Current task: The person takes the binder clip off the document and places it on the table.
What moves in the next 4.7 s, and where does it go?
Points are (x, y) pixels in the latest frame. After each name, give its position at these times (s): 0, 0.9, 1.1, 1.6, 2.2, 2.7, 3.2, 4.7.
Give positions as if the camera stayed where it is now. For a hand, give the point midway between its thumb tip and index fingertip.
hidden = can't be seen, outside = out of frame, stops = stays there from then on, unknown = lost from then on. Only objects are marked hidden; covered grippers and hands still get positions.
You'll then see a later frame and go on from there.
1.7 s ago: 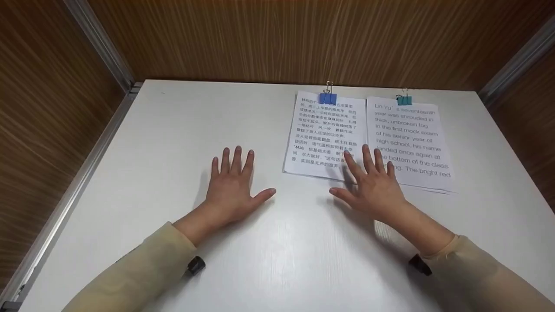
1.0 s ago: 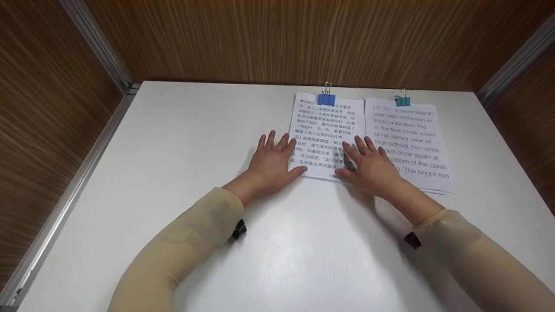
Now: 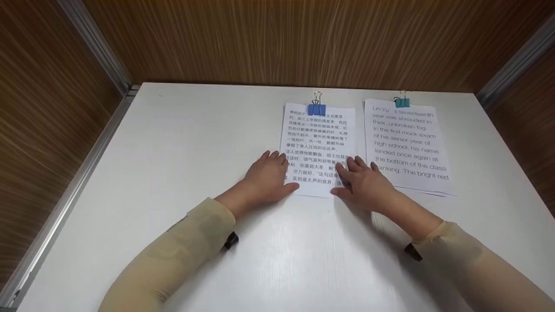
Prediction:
paper stack with Chinese text: (318, 149) (309, 172) (309, 176) (308, 188) stops
blue binder clip: (317, 109) (305, 128) (304, 132) (302, 140) stops
left hand: (296, 170) (289, 201) (289, 206) (287, 220) stops
right hand: (339, 176) (334, 204) (334, 208) (335, 220) (350, 143) (344, 135) (339, 142) (339, 144)

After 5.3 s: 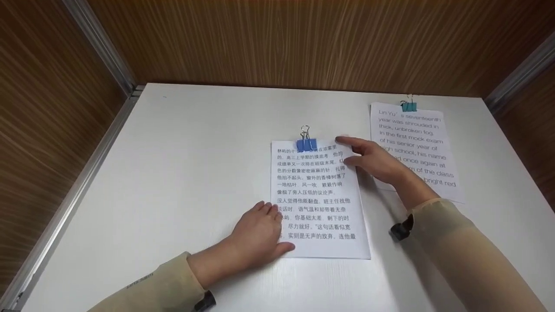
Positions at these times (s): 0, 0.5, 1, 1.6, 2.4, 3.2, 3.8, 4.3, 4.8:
paper stack with Chinese text: (315, 194) (315, 194) (315, 200) (315, 208) (312, 213) stops
blue binder clip: (306, 144) (305, 142) (306, 142) (304, 147) (298, 151) (288, 141) (231, 135) (198, 146) (189, 155)
left hand: (291, 226) (291, 228) (295, 200) (297, 134) (302, 128) (289, 119) (232, 114) (198, 126) (189, 134)
right hand: (344, 147) (347, 144) (350, 146) (350, 153) (346, 155) stops

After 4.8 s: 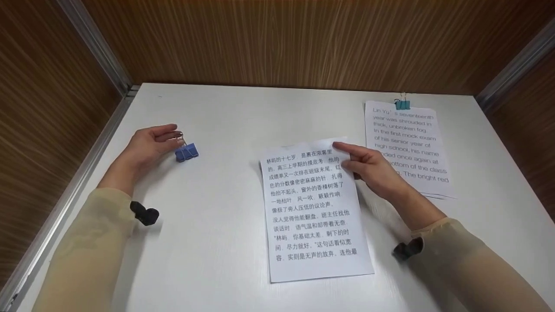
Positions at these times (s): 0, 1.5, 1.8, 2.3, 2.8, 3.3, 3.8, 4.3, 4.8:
paper stack with Chinese text: (312, 210) (312, 203) (313, 200) (313, 201) (314, 201) (300, 193) (274, 182) (253, 178) (242, 177)
left hand: (186, 132) (208, 124) (246, 147) (284, 188) (292, 211) unknown
right hand: (342, 152) (343, 150) (345, 147) (346, 159) (350, 216) (338, 213) (311, 202) (289, 197) (277, 195)

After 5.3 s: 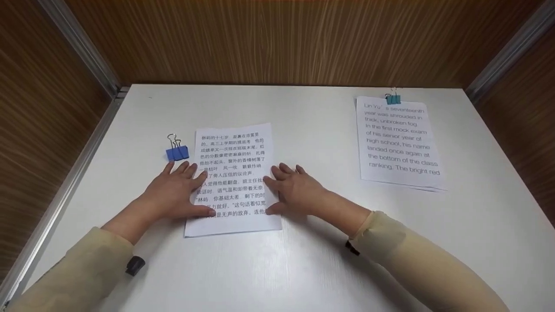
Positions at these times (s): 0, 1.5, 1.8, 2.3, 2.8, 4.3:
English paper stack with teal clip: (400, 140) (400, 140) (400, 140) (398, 142) (398, 141) (342, 155)
right hand: (270, 192) (414, 166) (417, 170) (417, 175) (415, 176) (364, 197)

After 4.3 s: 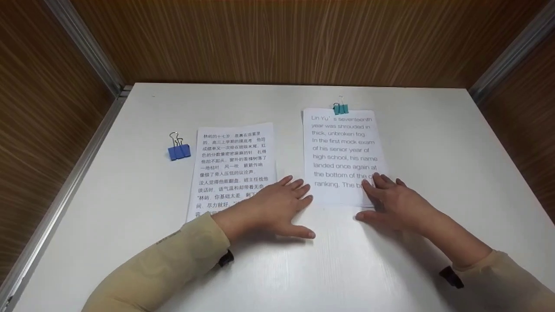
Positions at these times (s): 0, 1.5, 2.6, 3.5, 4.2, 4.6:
English paper stack with teal clip: (343, 155) (328, 169) stops
right hand: (365, 197) (351, 205) (365, 121) (358, 127) (359, 122) (366, 117)

